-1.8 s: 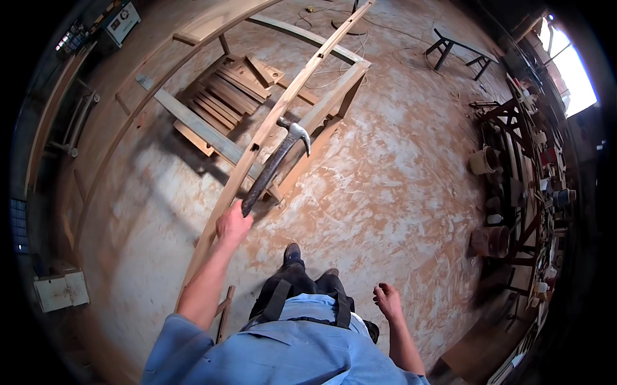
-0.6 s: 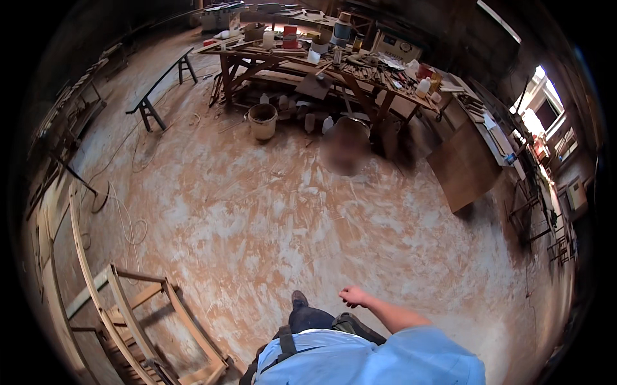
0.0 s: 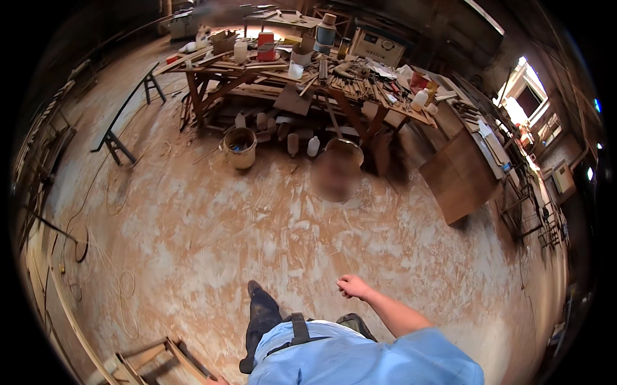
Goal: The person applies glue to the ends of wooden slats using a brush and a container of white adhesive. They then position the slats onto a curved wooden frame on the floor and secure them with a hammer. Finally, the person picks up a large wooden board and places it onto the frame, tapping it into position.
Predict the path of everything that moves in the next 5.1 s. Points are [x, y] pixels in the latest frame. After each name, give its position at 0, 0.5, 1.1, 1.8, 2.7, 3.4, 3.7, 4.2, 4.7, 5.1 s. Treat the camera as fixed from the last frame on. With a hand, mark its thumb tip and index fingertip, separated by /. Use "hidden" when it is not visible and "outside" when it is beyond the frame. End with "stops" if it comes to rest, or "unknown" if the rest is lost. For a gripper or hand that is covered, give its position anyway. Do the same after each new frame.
short wooden slat with notched ends: hidden [263, 65] [263, 65] [269, 72] [271, 68] [276, 63] stops
long-handled glue brush: hidden hidden [304, 67] [304, 67] [307, 68] [310, 60] [310, 57] stops
left hand: [221, 374]/[210, 372] [176, 249]/[172, 247] [259, 106]/[255, 101] [268, 77]/[268, 73] [275, 73]/[267, 75] [276, 71]/[273, 65] [279, 69]/[277, 64] [280, 71]/[278, 65] stops
right hand: [337, 283]/[338, 286] [344, 255]/[342, 261] [355, 174]/[352, 179] [318, 74]/[320, 80] [310, 66]/[310, 69] [326, 54]/[321, 59] [323, 52]/[318, 57] stops

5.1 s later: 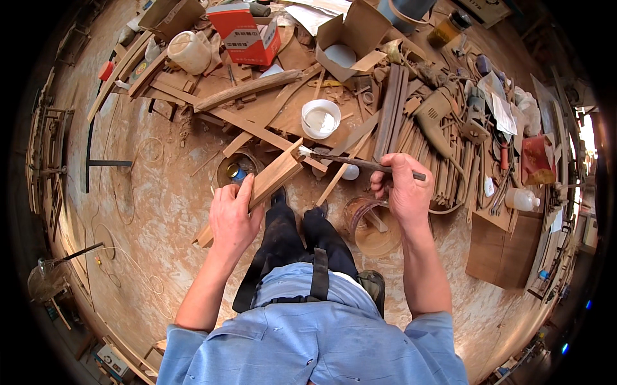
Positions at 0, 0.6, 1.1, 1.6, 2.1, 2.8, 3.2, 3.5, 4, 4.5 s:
short wooden slat with notched ends: [253, 193] [252, 201] [252, 209] [256, 211] [255, 220] [253, 232] [244, 220] [247, 220] [248, 217] [248, 226]
long-handled glue brush: [362, 164] [364, 157] [355, 171] [358, 163] [363, 164] [363, 174] [364, 175] [360, 177] [349, 187] [356, 178]
left hand: [257, 207]/[252, 175] [253, 215]/[257, 183] [262, 220]/[259, 189] [261, 215]/[265, 198] [255, 217]/[265, 215] [253, 230]/[261, 235] [244, 217]/[251, 220] [248, 217]/[254, 217] [249, 214]/[255, 214] [247, 225]/[255, 226]
right hand: [394, 153]/[379, 163] [378, 142]/[372, 151] [385, 177]/[375, 176] [395, 159]/[378, 162] [398, 155]/[384, 164] [386, 146]/[380, 162] [398, 167]/[383, 178] [375, 179]/[370, 182] [364, 195]/[362, 193] [390, 158]/[375, 172]

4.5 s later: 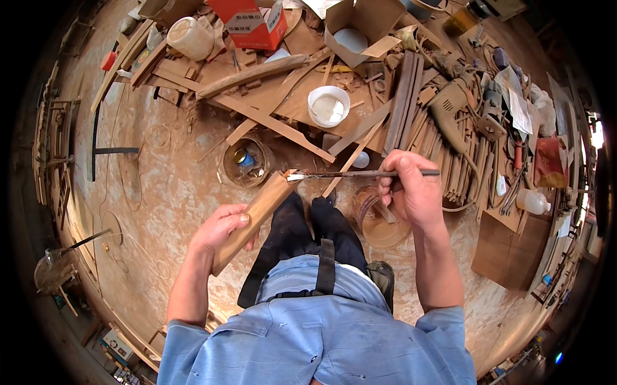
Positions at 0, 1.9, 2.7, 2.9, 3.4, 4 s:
short wooden slat with notched ends: [250, 219] [224, 162] [229, 167] stops
long-handled glue brush: [363, 174] [360, 136] [355, 160] [352, 161] [345, 163] [330, 181]
left hand: [247, 219]/[257, 219] [194, 164]/[204, 159] [197, 169]/[207, 162] [197, 171]/[209, 165] [195, 172]/[208, 165] [200, 174]/[211, 167]
right hand: [401, 155]/[384, 169] [389, 137]/[380, 134] [374, 168]/[367, 161] [373, 164]/[365, 160] [371, 163]/[360, 162] [334, 192]/[338, 185]

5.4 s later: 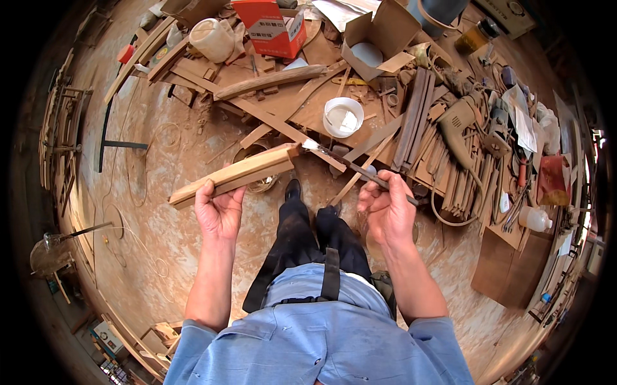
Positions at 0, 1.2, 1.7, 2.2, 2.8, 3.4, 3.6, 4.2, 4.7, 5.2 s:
short wooden slat with notched ends: [236, 174] [226, 189] [228, 192] [231, 188] [241, 183] [241, 184] [244, 183] [231, 188] [198, 242] [190, 330]
long-handled glue brush: [361, 170] [372, 180] [361, 188] [363, 188] [371, 173] [375, 168] [366, 174] [389, 133] [381, 115] hidden
left hand: [210, 182]/[216, 171] [219, 212]/[203, 178] [226, 216]/[209, 180] [226, 210]/[208, 178] [219, 199]/[212, 173] [217, 197]/[215, 173] [218, 197]/[214, 172] [208, 203]/[204, 183] [196, 250]/[188, 237] [191, 332]/[188, 327]
right hand: [395, 176]/[378, 176] [378, 180]/[373, 180] [359, 189]/[361, 188] [381, 174]/[366, 184] [404, 155]/[393, 168] [406, 152]/[393, 166] [398, 155]/[386, 169] [411, 127]/[400, 133] [413, 111]/[407, 112] [282, 209]/[287, 217]

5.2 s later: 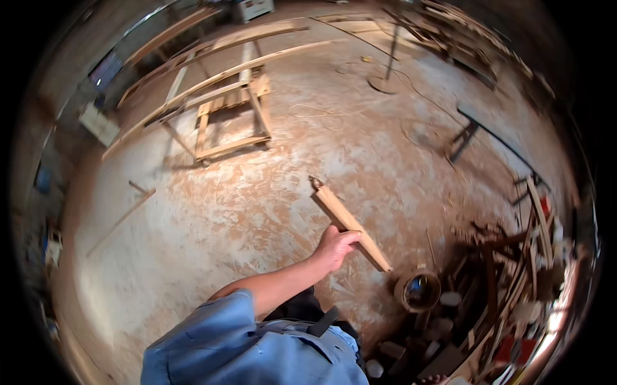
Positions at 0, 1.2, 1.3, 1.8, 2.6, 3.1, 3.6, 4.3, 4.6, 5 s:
claw hammer with dark handle: [162, 115] [162, 115] [162, 115] [171, 120] [128, 156] [111, 192] [82, 210] [74, 239] [64, 241] [68, 256]
short wooden slat with notched ends: [351, 225] [130, 258] [122, 247] [89, 219] [65, 249] [55, 261] [58, 271] [57, 260] [62, 257] [71, 255]
left hand: [354, 234]/[351, 220] [124, 262]/[126, 262] [118, 251]/[119, 251] [86, 221]/[86, 225] [63, 246]/[65, 253] [53, 261]/[54, 264] [57, 270]/[58, 273] [57, 259]/[57, 260] [61, 256]/[62, 256] [71, 254]/[72, 255]
right hand: [451, 374]/[441, 373] [181, 126]/[186, 124] [179, 120]/[184, 118] [191, 107]/[197, 111] [137, 161]/[141, 167] [121, 188]/[124, 192] [92, 212]/[92, 212] [83, 242]/[83, 242] [72, 243]/[73, 243] [73, 261]/[73, 262]

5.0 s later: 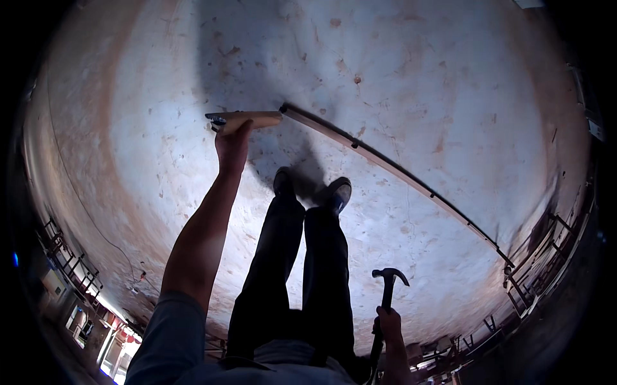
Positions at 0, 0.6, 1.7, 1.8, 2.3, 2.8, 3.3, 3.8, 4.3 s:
claw hammer with dark handle: [385, 310] [383, 249] [320, 154] [304, 148] [289, 137] [287, 143] [285, 141] [294, 155] [378, 260]
short wooden slat with notched ends: [245, 120] [256, 109] [271, 114] [271, 114] [272, 112] [271, 113] [270, 115] [266, 115] [260, 107]
left hand: [249, 122]/[241, 117] [263, 109]/[255, 105] [282, 115]/[272, 111] [282, 115]/[272, 111] [277, 114]/[271, 108] [282, 115]/[272, 109] [279, 115]/[271, 111] [276, 119]/[267, 115] [249, 136]/[238, 124]
right hand: [379, 307]/[381, 312] [376, 270]/[379, 274] [325, 198]/[332, 181] [311, 184]/[318, 165] [293, 160]/[301, 148] [295, 165]/[301, 152] [293, 164]/[300, 151] [295, 175]/[303, 163] [362, 273]/[369, 275]

